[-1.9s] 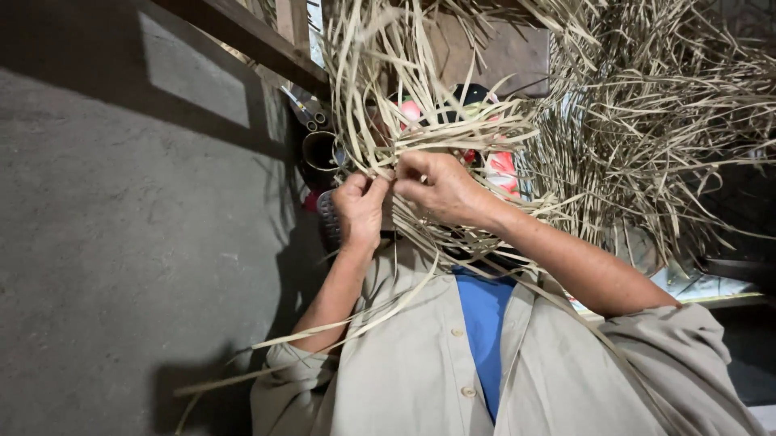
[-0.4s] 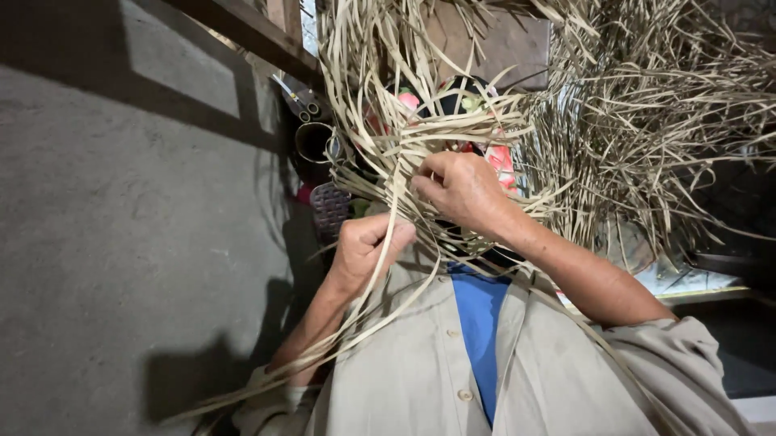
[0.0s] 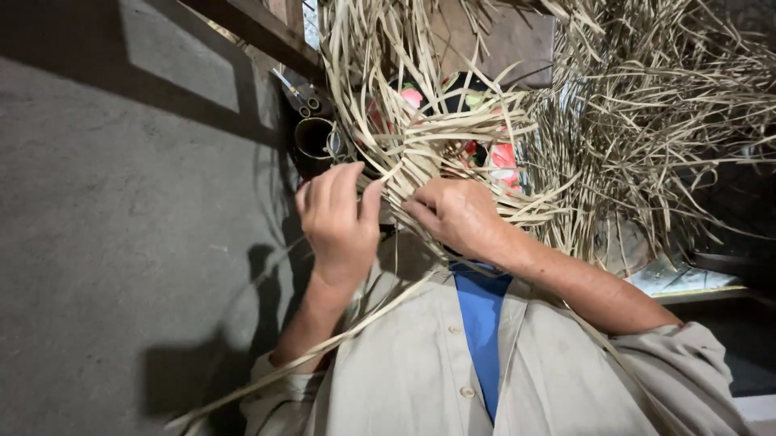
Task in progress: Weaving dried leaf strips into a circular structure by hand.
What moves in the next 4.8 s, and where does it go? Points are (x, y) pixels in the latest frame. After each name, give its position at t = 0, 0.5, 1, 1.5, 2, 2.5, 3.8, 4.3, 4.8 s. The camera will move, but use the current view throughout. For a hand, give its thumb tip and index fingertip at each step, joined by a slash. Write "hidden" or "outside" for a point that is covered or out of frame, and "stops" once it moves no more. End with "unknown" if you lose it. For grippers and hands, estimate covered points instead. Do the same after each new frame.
left hand: (381, 182)/(361, 162) (384, 189)/(378, 182) (383, 182)/(384, 175) (382, 174)/(384, 169) (393, 176)/(395, 172) (392, 181)/(396, 178) (391, 170)/(391, 180) (401, 170)/(394, 185) (394, 167)/(391, 177)
right hand: (408, 204)/(423, 206) (403, 205)/(414, 208) (379, 180)/(376, 175) (386, 182)/(386, 178) (407, 189)/(415, 198) (407, 173)/(397, 172) (414, 177)/(425, 170) (428, 179)/(431, 171) (419, 191)/(407, 185)

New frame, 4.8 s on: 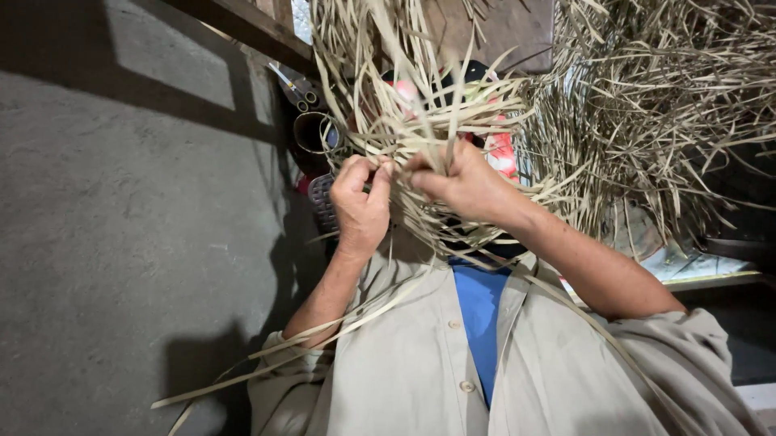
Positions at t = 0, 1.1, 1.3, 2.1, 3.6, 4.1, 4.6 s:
left hand: (387, 163)/(384, 173) (345, 147)/(354, 141) (248, 108)/(257, 120) (388, 161)/(381, 161) (382, 171)/(375, 178) (380, 177)/(377, 180) (379, 165)/(371, 159)
right hand: (412, 186)/(399, 181) (427, 209)/(434, 211) (427, 209)/(433, 212) (383, 172)/(375, 158) (402, 188)/(423, 192) (387, 183)/(402, 183) (369, 159)/(371, 159)

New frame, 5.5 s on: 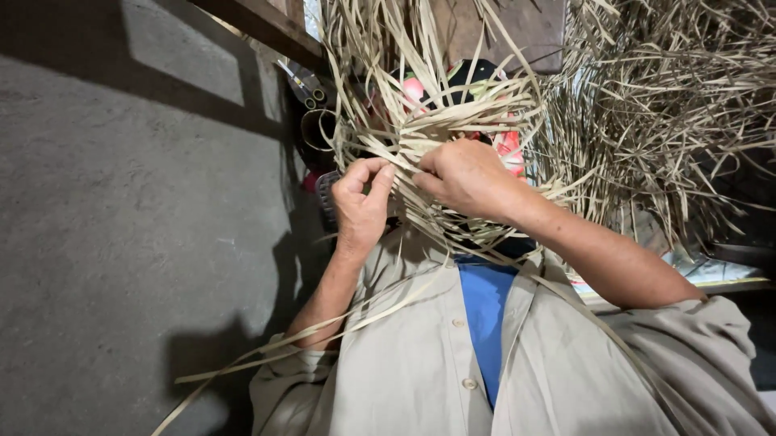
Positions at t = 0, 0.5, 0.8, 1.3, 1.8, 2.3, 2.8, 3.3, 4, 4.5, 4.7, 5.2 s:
left hand: (389, 166)/(393, 166) (394, 165)/(398, 165) (387, 164)/(390, 166) (391, 168)/(386, 171) (385, 166)/(386, 176) (394, 160)/(391, 168) (396, 167)/(388, 178) (392, 157)/(377, 181) (284, 108)/(291, 125) (392, 153)/(381, 153) (390, 159)/(377, 159) (387, 145)/(384, 156)
right hand: (414, 183)/(432, 188) (408, 181)/(416, 179) (415, 186)/(411, 180) (384, 174)/(359, 158) (394, 170)/(394, 161) (421, 174)/(432, 164) (411, 163)/(399, 167) (439, 184)/(426, 190) (434, 204)/(435, 204) (413, 202)/(426, 198) (398, 162)/(388, 153) (380, 163)/(380, 160)

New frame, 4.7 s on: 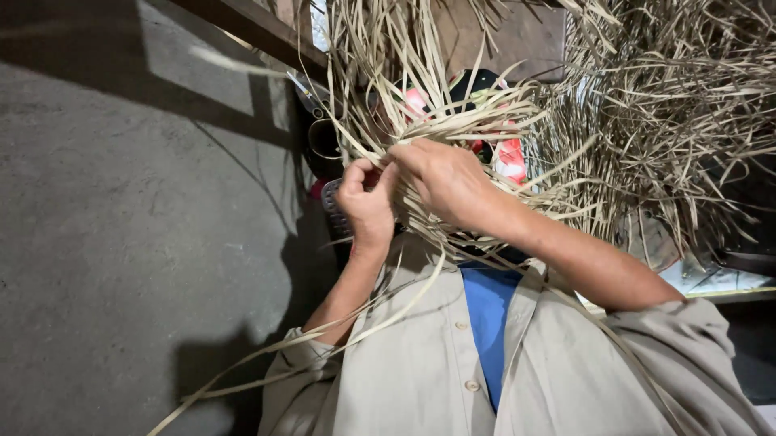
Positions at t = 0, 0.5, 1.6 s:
left hand: (394, 166)/(382, 166) (392, 153)/(388, 164) (400, 168)/(371, 177)
right hand: (402, 170)/(392, 161) (384, 171)/(385, 167) (409, 187)/(425, 190)

